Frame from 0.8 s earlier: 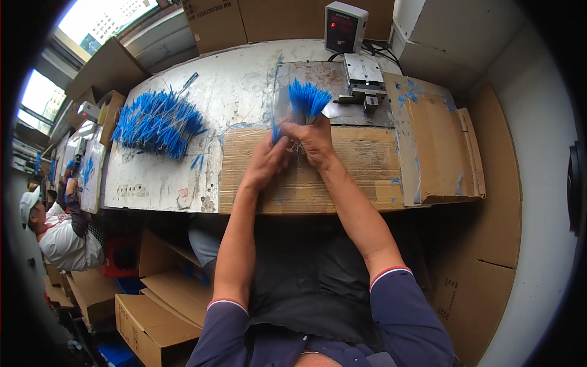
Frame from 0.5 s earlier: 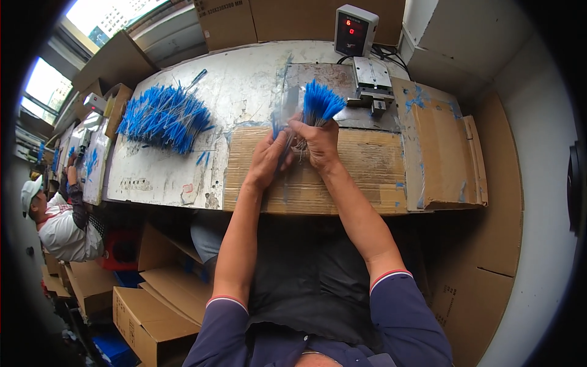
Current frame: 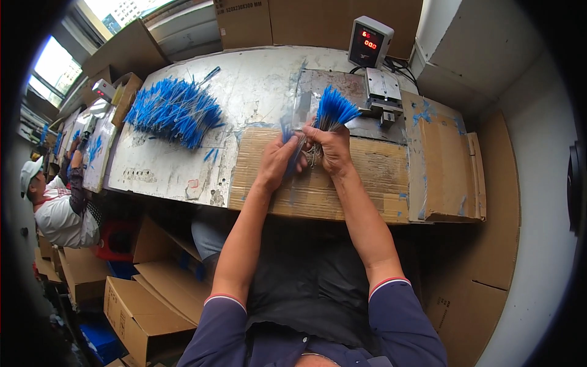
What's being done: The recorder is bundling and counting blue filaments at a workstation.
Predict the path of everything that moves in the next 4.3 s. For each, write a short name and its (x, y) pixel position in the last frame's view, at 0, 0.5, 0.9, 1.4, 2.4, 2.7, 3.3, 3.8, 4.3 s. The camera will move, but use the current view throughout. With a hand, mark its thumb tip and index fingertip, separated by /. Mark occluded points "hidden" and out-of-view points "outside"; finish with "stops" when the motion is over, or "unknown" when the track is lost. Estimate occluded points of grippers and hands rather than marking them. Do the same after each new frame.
large bundle of blue-tipped filaments: (332, 114) (366, 123) (363, 126) (338, 119) (311, 126) (317, 127) (316, 131) (316, 136) (319, 142)
few loose blue-tipped filaments: (289, 147) (253, 137) (279, 142) (276, 129) hidden hidden hidden hidden hidden
left hand: (295, 136)/(304, 136) (260, 130)/(270, 129) (289, 133)/(291, 125) (285, 122)/(286, 114) (297, 129)/(303, 118) (301, 126)/(305, 110) (297, 123)/(305, 108) (322, 114)/(322, 94) (338, 116)/(337, 105)
right hand: (305, 128)/(310, 122) (340, 116)/(348, 116) (337, 117)/(343, 117) (316, 122)/(323, 118) (298, 136)/(299, 124) (300, 142)/(302, 125) (300, 144)/(302, 136) (296, 152)/(297, 137) (296, 154)/(300, 134)

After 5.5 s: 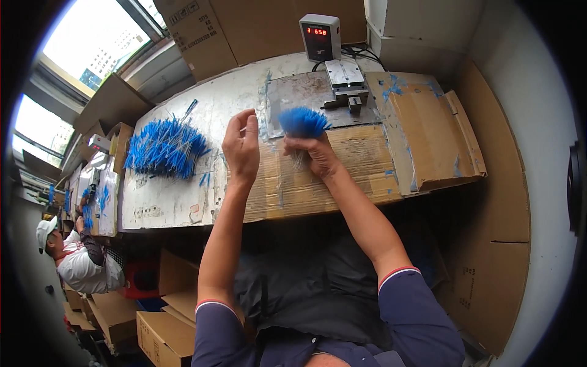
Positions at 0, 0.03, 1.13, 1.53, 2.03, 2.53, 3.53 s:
large bundle of blue-tipped filaments: (303, 127) (303, 127) (297, 139) (290, 138) (293, 133) (292, 131) (351, 127)
left hand: (253, 118)/(253, 112) (260, 123)/(260, 115) (294, 153)/(295, 138) (292, 150)/(294, 137) (284, 134)/(287, 127) (289, 137)/(290, 131) (238, 103)/(239, 97)
right hand: (284, 143)/(286, 135) (286, 142)/(287, 133) (289, 150)/(284, 143) (289, 160)/(281, 141) (292, 150)/(282, 140) (288, 145)/(285, 133) (337, 132)/(337, 127)

